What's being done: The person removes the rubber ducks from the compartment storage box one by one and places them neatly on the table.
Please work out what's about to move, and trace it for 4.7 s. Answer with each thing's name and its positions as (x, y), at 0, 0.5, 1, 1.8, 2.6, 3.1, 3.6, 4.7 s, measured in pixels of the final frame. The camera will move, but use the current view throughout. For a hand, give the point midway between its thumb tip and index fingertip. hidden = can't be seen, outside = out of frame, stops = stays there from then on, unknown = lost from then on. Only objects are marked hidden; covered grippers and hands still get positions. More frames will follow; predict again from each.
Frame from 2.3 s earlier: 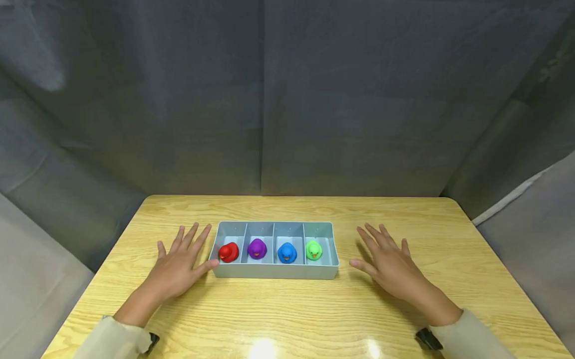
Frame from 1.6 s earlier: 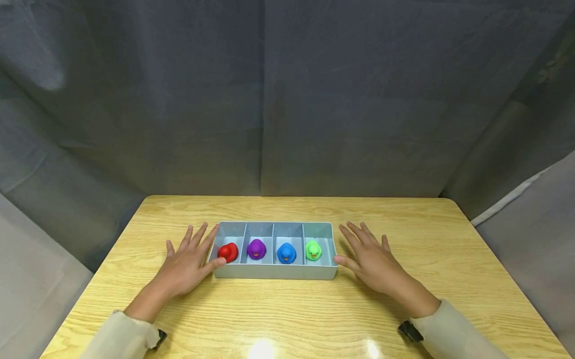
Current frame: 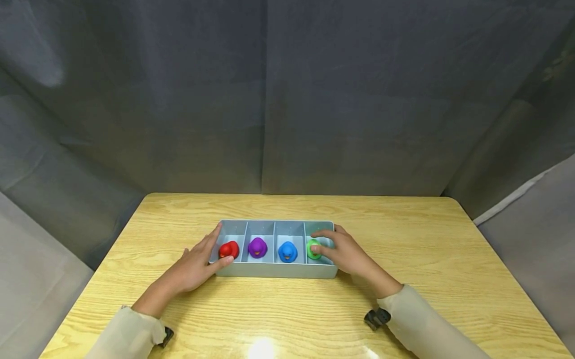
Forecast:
green rubber duck: (314, 249) (314, 249) (314, 249) (315, 248) (316, 243) (320, 238) (328, 235) (349, 239)
right hand: (319, 240) (321, 247) (322, 248) (322, 245) (324, 242) (329, 236) (336, 233) (355, 234)

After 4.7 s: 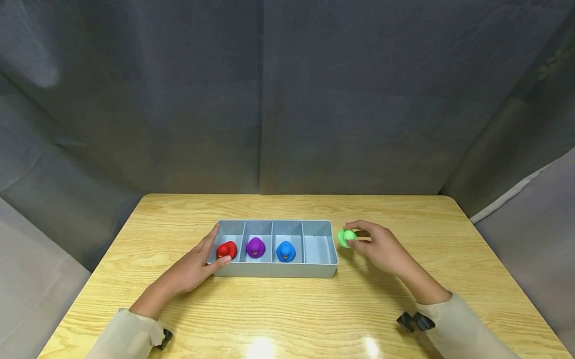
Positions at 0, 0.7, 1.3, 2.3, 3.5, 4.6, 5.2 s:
green rubber duck: (347, 238) (351, 245) (353, 250) stops
right hand: (353, 233) (355, 240) (356, 246) (359, 244) (346, 234) (320, 235) (308, 240)

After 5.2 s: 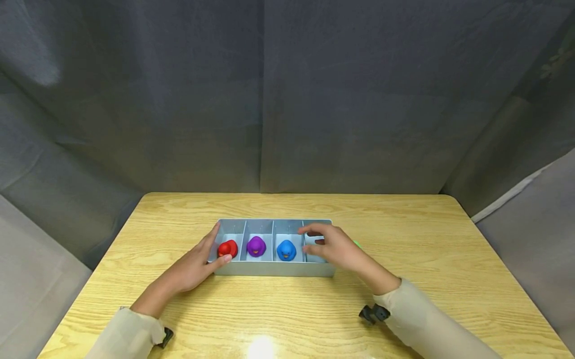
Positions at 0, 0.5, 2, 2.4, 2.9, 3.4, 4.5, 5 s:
blue rubber duck: (287, 250) (287, 250) (286, 251) (286, 251) (286, 250) (287, 247) (290, 240) (297, 237)
right hand: (309, 239) (299, 242) (292, 248) (293, 248) (294, 246) (294, 242) (297, 237) (303, 235)

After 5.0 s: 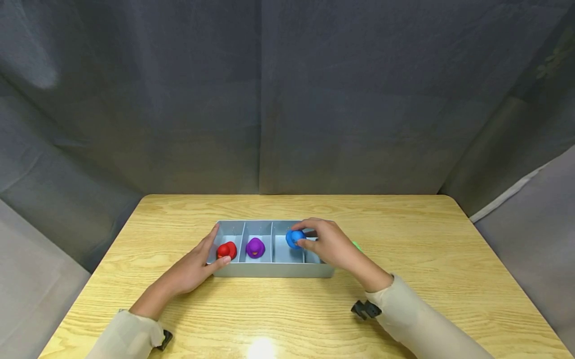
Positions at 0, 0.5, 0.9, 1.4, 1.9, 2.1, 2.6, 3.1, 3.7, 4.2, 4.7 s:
blue rubber duck: (296, 238) (304, 240) (314, 239) (328, 236) (341, 237) (347, 238) (361, 241) (370, 245) (374, 249) stops
right hand: (302, 236) (310, 236) (319, 235) (334, 233) (349, 234) (355, 235) (368, 238) (379, 241) (381, 244) stops

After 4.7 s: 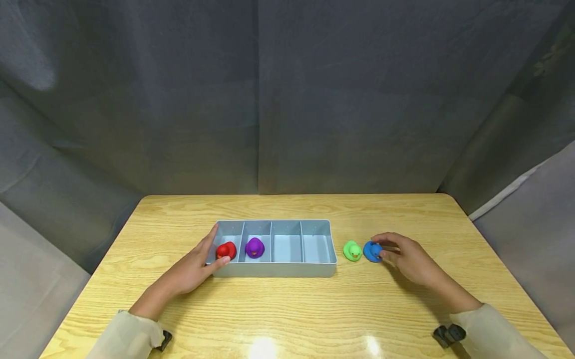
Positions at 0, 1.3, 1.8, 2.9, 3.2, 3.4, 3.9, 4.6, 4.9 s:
right hand: (381, 244) (364, 233) (349, 233) (314, 235) (304, 237) (297, 239) (282, 243) (268, 244) (264, 243)

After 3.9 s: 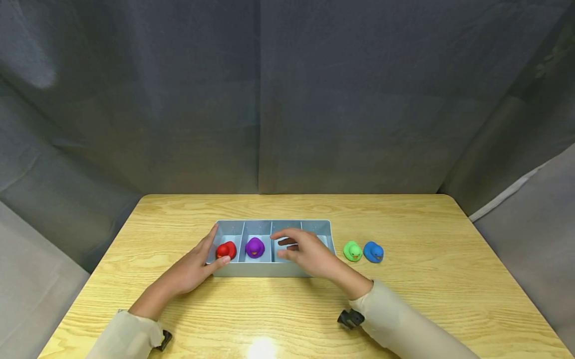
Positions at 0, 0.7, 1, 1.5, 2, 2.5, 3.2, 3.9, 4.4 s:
purple rubber duck: (255, 248) (255, 248) (255, 248) (255, 248) (256, 251) (256, 252) (255, 249) (258, 240) (261, 236)
right hand: (283, 243) (268, 244) (265, 243) (261, 242) (262, 247) (263, 249) (264, 243) (267, 234) (271, 231)

